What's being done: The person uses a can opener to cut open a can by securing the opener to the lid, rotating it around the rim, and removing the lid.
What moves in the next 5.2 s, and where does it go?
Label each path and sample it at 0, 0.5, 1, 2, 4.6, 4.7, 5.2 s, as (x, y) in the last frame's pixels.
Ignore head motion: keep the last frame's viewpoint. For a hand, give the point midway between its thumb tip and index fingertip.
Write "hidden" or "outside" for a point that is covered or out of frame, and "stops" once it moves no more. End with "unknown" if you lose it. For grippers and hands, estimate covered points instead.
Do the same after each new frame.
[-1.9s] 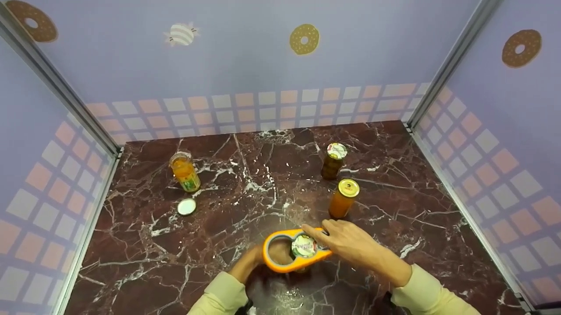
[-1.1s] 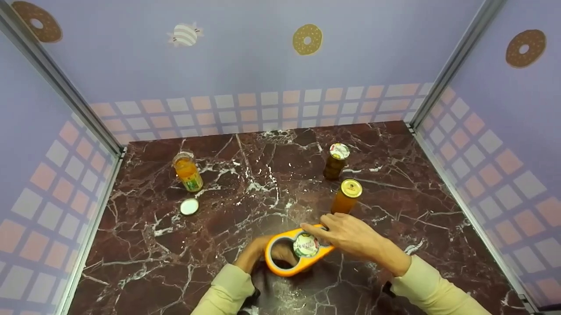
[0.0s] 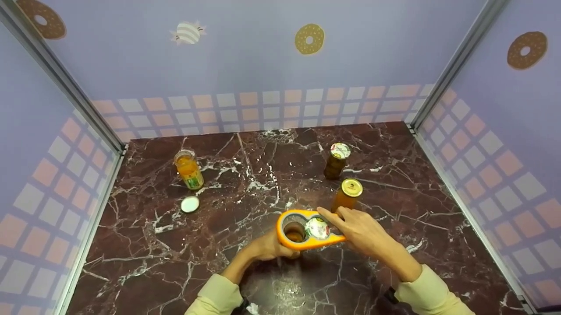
orange and gray jar opener: (314, 229) (316, 233) (317, 235) (312, 238) (330, 234) stops
short glass jar of yellow fruit: (294, 240) (276, 224) (257, 203) (240, 172) (235, 164) stops
green patterned lid with white underside: (318, 228) (321, 232) (322, 234) hidden hidden (340, 268) (343, 269)
left hand: (299, 238) (283, 219) (261, 196) (244, 167) unknown
right hand: (327, 219) (328, 223) (332, 222) (327, 227) (346, 227) stops

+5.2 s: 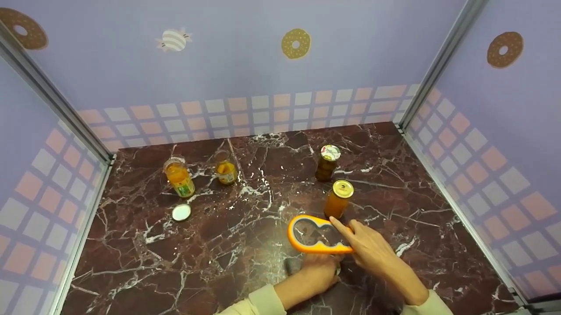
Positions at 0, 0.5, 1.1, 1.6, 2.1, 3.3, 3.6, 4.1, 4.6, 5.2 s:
green patterned lid with white underside: (337, 270) (337, 272) (303, 254) (245, 209) (233, 196) stops
left hand: (336, 266) (333, 270) (303, 247) (242, 202) (227, 191) (226, 193) (228, 196) (243, 184) (301, 190) (339, 192)

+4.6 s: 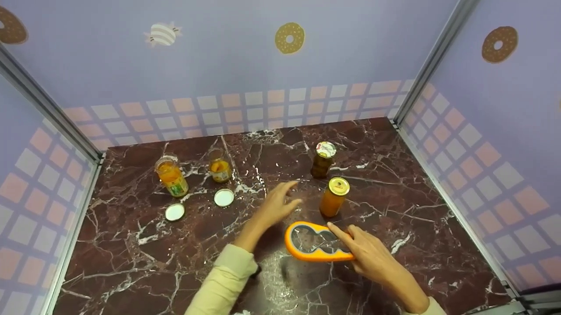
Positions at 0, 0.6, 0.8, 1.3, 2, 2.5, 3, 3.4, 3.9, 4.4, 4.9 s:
orange and gray jar opener: (321, 243) (322, 240) (324, 238) (325, 236) (319, 230) (314, 223) (303, 224) (290, 234) (279, 240) stops
slim glass jar of orange preserves: (333, 199) (334, 198) (335, 198) (328, 200) (310, 214) (293, 234) (285, 246) (282, 256) hidden hidden hidden
gold metal lid: (338, 186) (339, 186) (338, 186) (333, 187) (313, 200) (295, 220) (287, 230) (284, 238) stops
left hand: (297, 188) (335, 190) (337, 190) (331, 191) (312, 208) (296, 225) (285, 233) (285, 245) (286, 242) (284, 244) (285, 248)
right hand: (337, 235) (340, 231) (342, 230) (342, 228) (338, 222) (333, 216) (320, 217) (308, 223) (297, 228) (302, 227) (303, 226)

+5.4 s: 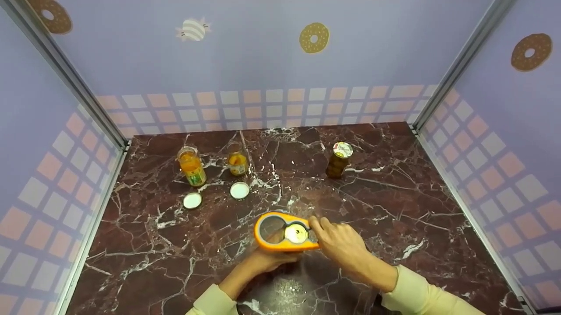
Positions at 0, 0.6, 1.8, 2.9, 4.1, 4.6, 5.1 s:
orange and gray jar opener: (292, 233) (292, 235) (309, 220) (338, 229) (340, 236) (339, 235) (336, 234)
slim glass jar of orange preserves: hidden hidden (293, 240) (295, 230) (281, 174) (276, 163) (274, 158)
gold metal lid: (296, 234) (295, 234) (312, 219) (341, 229) (344, 235) (342, 235) (339, 234)
left hand: (297, 239) (301, 234) (299, 239) (301, 225) (282, 168) (278, 157) (276, 152)
right hand: (316, 222) (307, 216) (322, 205) (354, 219) (357, 224) (351, 226) (349, 224)

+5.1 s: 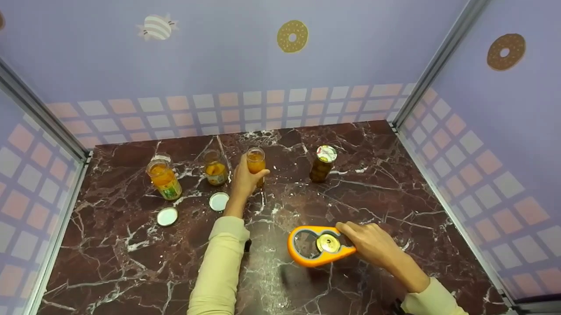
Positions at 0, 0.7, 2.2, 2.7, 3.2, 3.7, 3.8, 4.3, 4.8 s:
orange and gray jar opener: (324, 244) (324, 245) (314, 244) (312, 250) (310, 252) (310, 252) (310, 252) (312, 250) (316, 253)
gold metal lid: (328, 244) (327, 246) (320, 244) (317, 250) (317, 254) (315, 253) (315, 252) (309, 252) (276, 236)
left hand: (257, 158) (258, 153) (293, 227) (306, 252) (306, 251) (305, 251) (305, 251) (299, 252) (274, 235)
right hand: (337, 233) (335, 235) (333, 229) (330, 232) (326, 237) (328, 237) (327, 237) (327, 235) (331, 239)

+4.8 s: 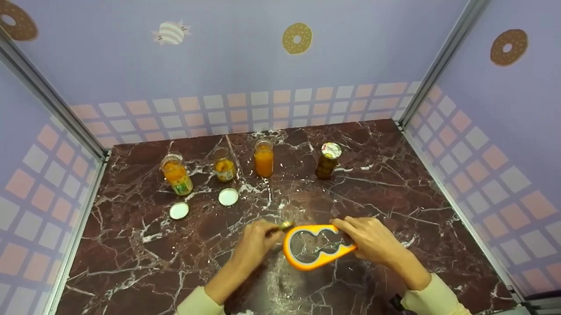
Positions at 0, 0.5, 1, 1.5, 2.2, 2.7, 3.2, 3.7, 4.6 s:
orange and gray jar opener: (321, 244) (322, 247) (322, 247) (322, 248) (321, 248) (322, 248) (329, 247) (335, 244) (339, 241)
gold metal lid: (281, 227) (267, 191) stops
left hand: (280, 227) (261, 191) (258, 188) (256, 190) (258, 191) (269, 185) (290, 171) (309, 159) (328, 149)
right hand: (335, 231) (336, 235) (335, 237) (338, 236) (337, 236) (337, 236) (343, 237) (351, 235) (354, 233)

